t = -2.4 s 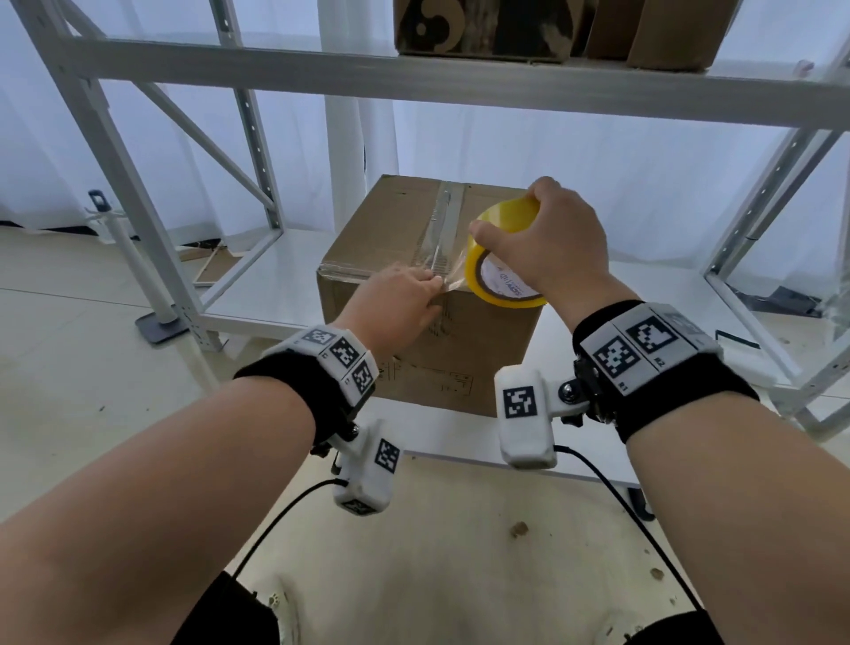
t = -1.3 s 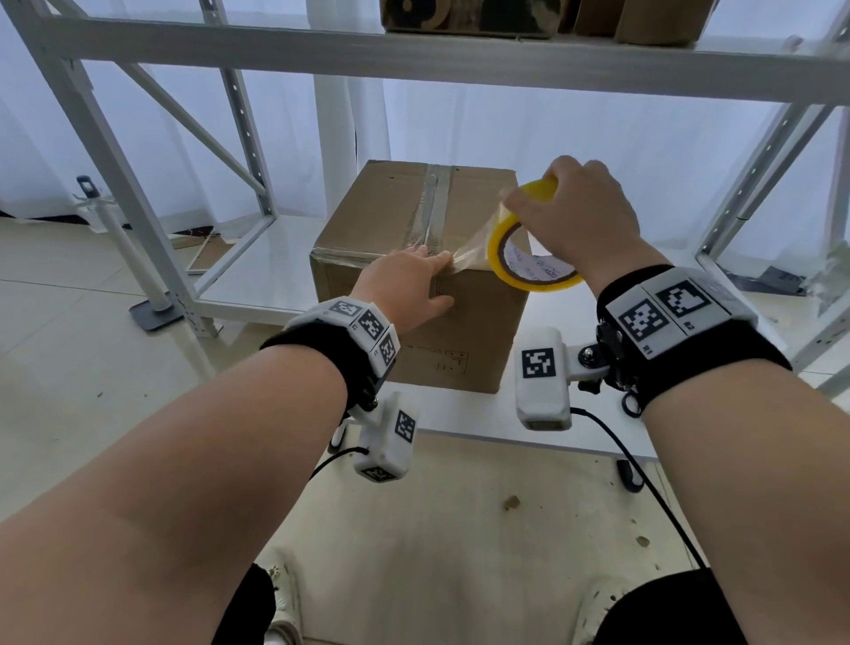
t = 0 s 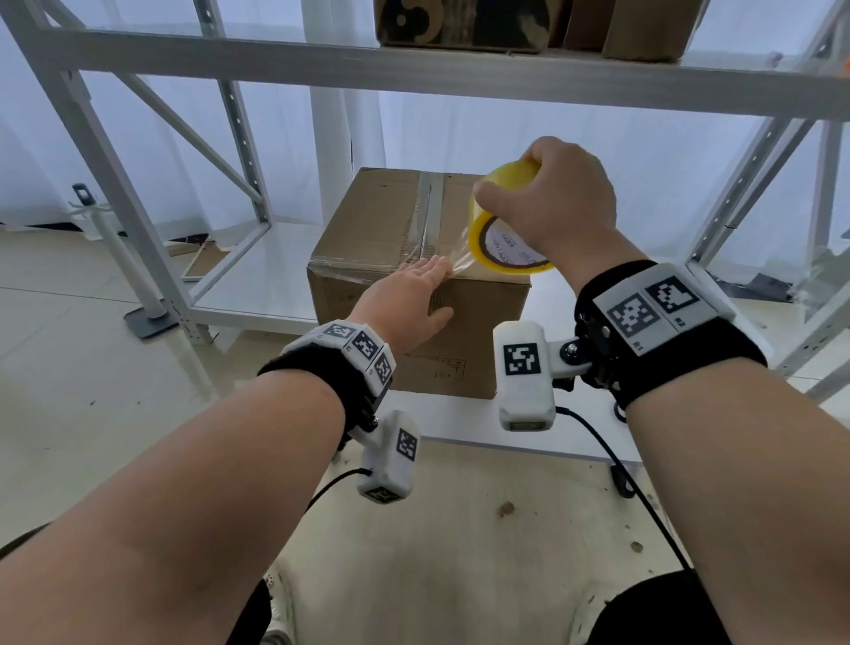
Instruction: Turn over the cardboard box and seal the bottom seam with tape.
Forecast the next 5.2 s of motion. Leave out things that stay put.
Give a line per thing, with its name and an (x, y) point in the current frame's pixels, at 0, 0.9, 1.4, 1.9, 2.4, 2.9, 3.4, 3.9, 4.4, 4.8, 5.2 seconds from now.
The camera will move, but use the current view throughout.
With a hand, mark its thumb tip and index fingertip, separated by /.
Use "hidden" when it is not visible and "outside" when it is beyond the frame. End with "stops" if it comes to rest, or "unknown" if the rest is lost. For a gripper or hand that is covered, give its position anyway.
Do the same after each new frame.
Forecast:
brown cardboard box: (422, 275) (421, 280) (421, 276) (421, 274) (423, 276) (424, 277) (426, 281) (405, 274) stops
yellow tape roll: (513, 223) (539, 256) (546, 254) (554, 249) (569, 244) (578, 263) (580, 268) (550, 269) (545, 251) (589, 277) (590, 295)
left hand: (452, 302)/(449, 247) (433, 296)/(426, 251) (469, 304)/(449, 245) (489, 299)/(485, 247) (487, 306)/(481, 248) (518, 314)/(510, 253) (470, 305)/(455, 249) (473, 292)/(473, 249) (479, 306)/(465, 248) (486, 304)/(472, 247) (487, 305)/(479, 251)
right hand: (482, 179)/(522, 169) (498, 220)/(538, 202) (506, 211)/(549, 202) (529, 199)/(566, 215) (532, 199)/(579, 186) (539, 224)/(582, 220) (551, 223)/(590, 233) (518, 219)/(561, 228) (506, 206)/(550, 198) (544, 240)/(585, 241) (549, 256)/(591, 262)

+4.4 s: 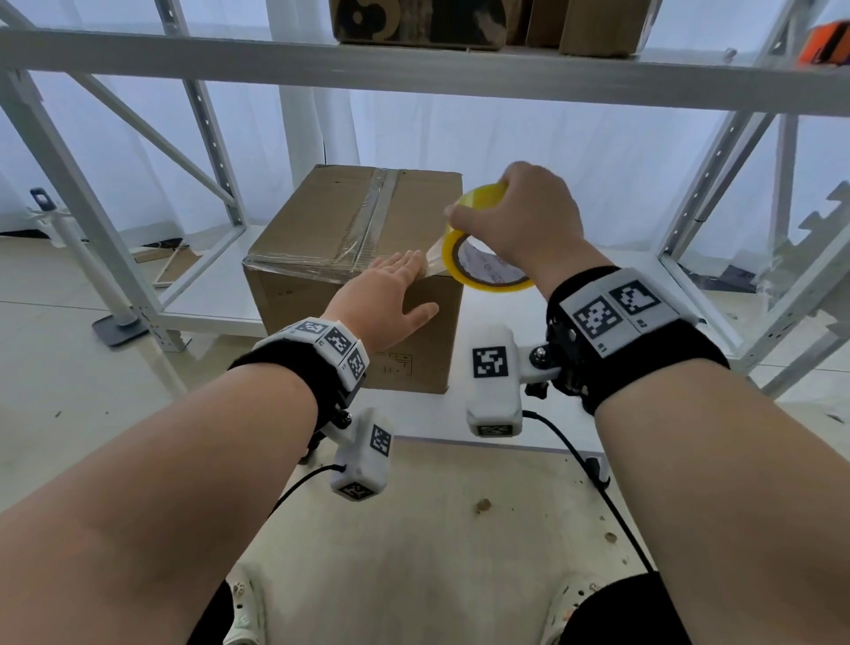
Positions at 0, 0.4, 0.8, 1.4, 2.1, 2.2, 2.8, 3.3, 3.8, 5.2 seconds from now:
brown cardboard box: (361, 271) (363, 274) (363, 275) (363, 279) (363, 275) (362, 276) (364, 272) (364, 272) (362, 272) (391, 259)
yellow tape roll: (489, 243) (536, 268) (540, 286) (534, 312) (536, 309) (533, 312) (531, 303) (513, 346) (399, 378) (399, 378)
left hand: (436, 301)/(423, 244) (443, 300)/(430, 243) (445, 300)/(437, 246) (438, 303)/(436, 250) (440, 302)/(413, 251) (396, 294)/(362, 254) (458, 291)/(461, 242) (447, 287)/(459, 248) (445, 288)/(452, 245) (345, 274)/(361, 243)
right hand: (455, 200)/(501, 192) (497, 234)/(538, 234) (504, 250)/(545, 254) (504, 274)/(546, 283) (504, 272)/(544, 281) (504, 276)/(543, 286) (505, 264)/(537, 276) (501, 301)/(515, 323) (490, 236)/(469, 222) (444, 273)/(425, 244)

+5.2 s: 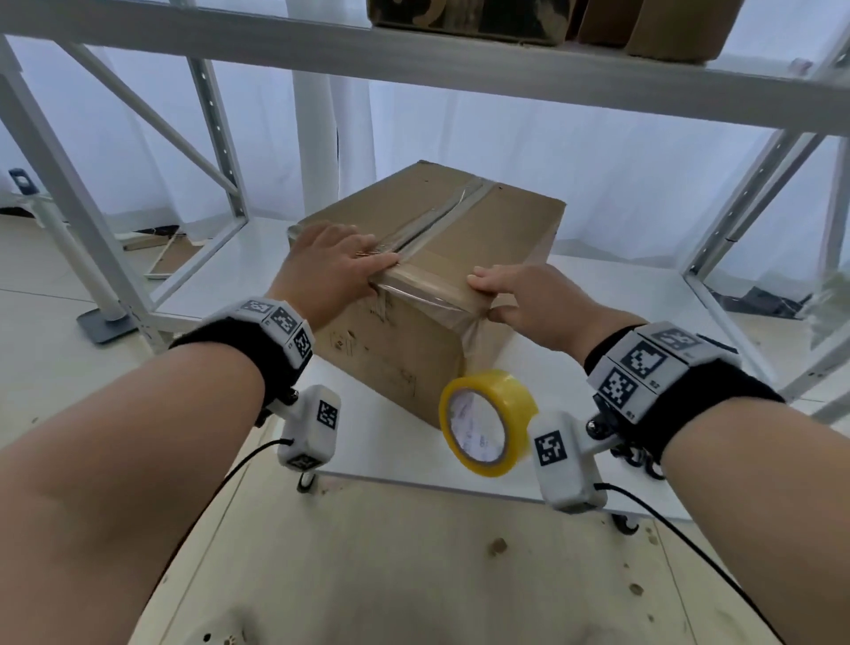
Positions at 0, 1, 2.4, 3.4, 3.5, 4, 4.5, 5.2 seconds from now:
brown cardboard box: (425, 286) (454, 292) (466, 293) (452, 274) (458, 274) (518, 299) (518, 305) (517, 308)
yellow tape roll: (487, 422) (487, 422) (487, 422) (487, 422) (487, 422) (487, 422) (364, 385) (372, 394)
black-handled scissors: (641, 456) hidden (576, 362) (474, 246) (479, 253) (474, 269) (437, 277) (442, 284)
left hand: (370, 299)/(389, 264) (418, 296)/(455, 263) (514, 358)/(527, 340) (451, 291)/(441, 277) (444, 288)/(443, 282) (412, 295)/(409, 257) (372, 346)/(349, 326) (377, 337)/(371, 331)
right hand: (488, 308)/(466, 271) (523, 319)/(496, 274) (564, 398)/(573, 377) (481, 281)/(495, 248) (481, 287)/(502, 255) (484, 299)/(510, 280) (444, 308)/(474, 281) (447, 329)/(466, 287)

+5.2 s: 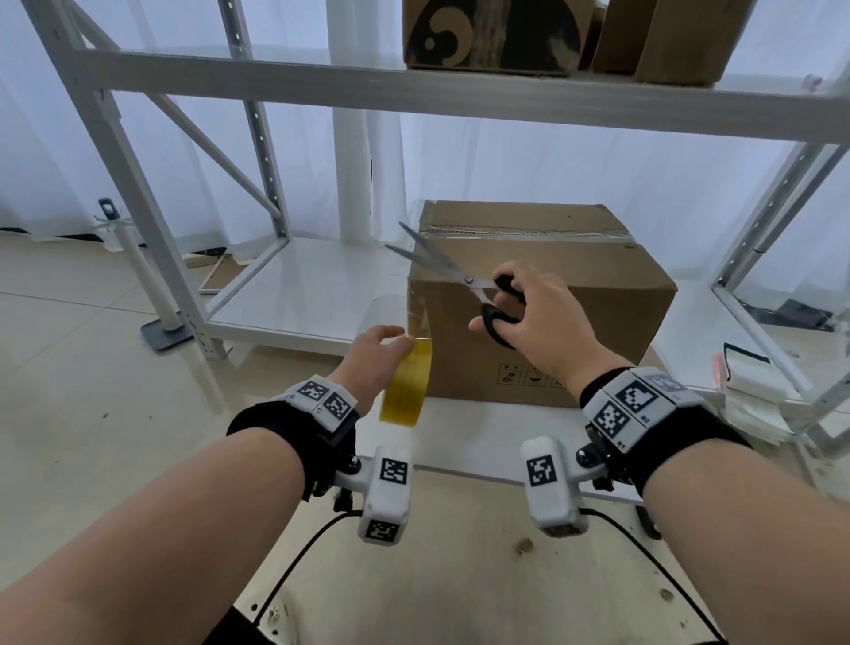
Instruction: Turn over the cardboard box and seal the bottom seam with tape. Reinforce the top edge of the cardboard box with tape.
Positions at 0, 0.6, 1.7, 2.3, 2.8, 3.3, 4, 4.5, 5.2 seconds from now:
yellow tape roll: (406, 380) (405, 384) (396, 382) (399, 382) (394, 391) (402, 415) (624, 444) (629, 432) (610, 439)
black-handled scissors: (469, 281) (464, 269) (476, 349) (458, 336) (464, 333) (496, 387) (733, 467) (679, 450) (687, 475)
left hand: (411, 330)/(405, 326) (410, 325)/(400, 336) (398, 327)/(393, 331) (401, 328)/(399, 331) (401, 341)/(402, 341) (416, 373)/(419, 374) (622, 451)/(648, 452) (616, 458)/(627, 429) (592, 386)/(599, 374)
right hand: (473, 320)/(490, 283) (477, 293)/(494, 267) (469, 370)/(485, 366) (455, 354)/(464, 350) (464, 355)/(478, 351) (492, 420)/(519, 403) (707, 478)/(737, 497) (667, 470)/(678, 486) (682, 383)/(686, 363)

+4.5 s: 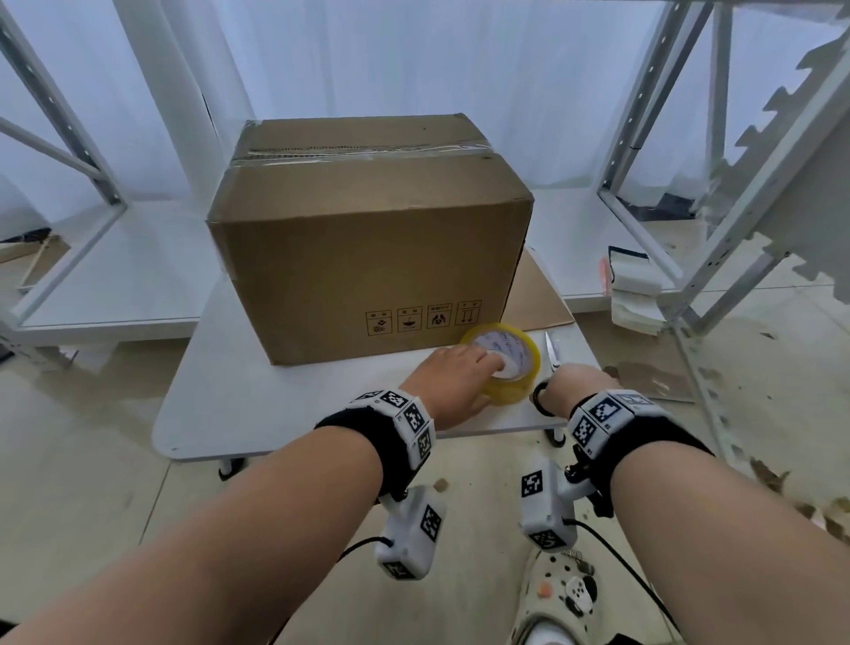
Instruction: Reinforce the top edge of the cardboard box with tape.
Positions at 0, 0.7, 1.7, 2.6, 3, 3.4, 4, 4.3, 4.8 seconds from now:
brown cardboard box: (372, 237) (372, 237) (234, 249) (221, 251) (241, 251) (240, 252) (243, 249) (267, 246) (270, 243)
yellow tape roll: (502, 362) (459, 380) stops
black-handled scissors: (551, 370) (558, 394) stops
left hand: (493, 392)/(502, 358) (445, 324)/(454, 308) (190, 192)/(242, 184) (263, 270)/(263, 246) (332, 252)/(308, 228) (314, 253)/(308, 219) (98, 280)/(104, 248) (161, 281)/(155, 266) (157, 278)/(169, 274)
right hand: (547, 390)/(559, 402) (545, 300)/(549, 278) (322, 200)/(311, 193) (253, 285)/(265, 238) (365, 263)/(379, 237) (398, 280)/(407, 248) (230, 237)/(230, 232) (234, 265)/(228, 250) (220, 271)/(223, 269)

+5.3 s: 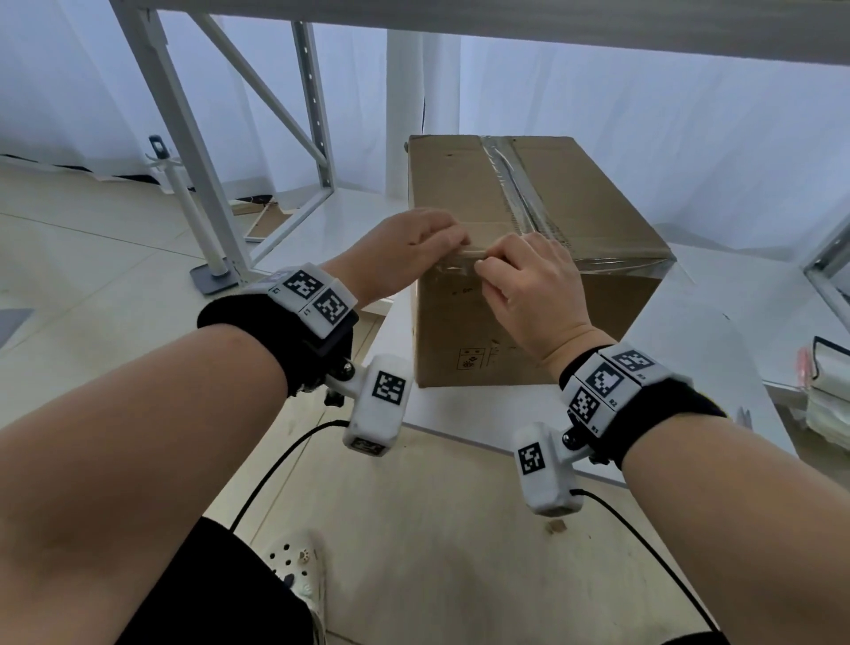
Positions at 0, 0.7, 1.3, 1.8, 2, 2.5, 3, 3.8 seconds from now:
brown cardboard box: (531, 259) (526, 256) (520, 262) (516, 261) stops
left hand: (462, 236)/(465, 249) (448, 262)/(460, 232) (454, 239)/(440, 244) (469, 278)/(468, 227) (487, 254)/(469, 236) (485, 251)/(463, 244) (521, 277)/(518, 241) (500, 259)/(499, 237)
right hand: (485, 274)/(488, 274) (460, 255)/(467, 222) (485, 296)/(490, 234) (493, 276)/(504, 250) (504, 252)/(517, 228) (528, 301)/(536, 230) (634, 289)/(629, 254) (604, 280)/(609, 265)

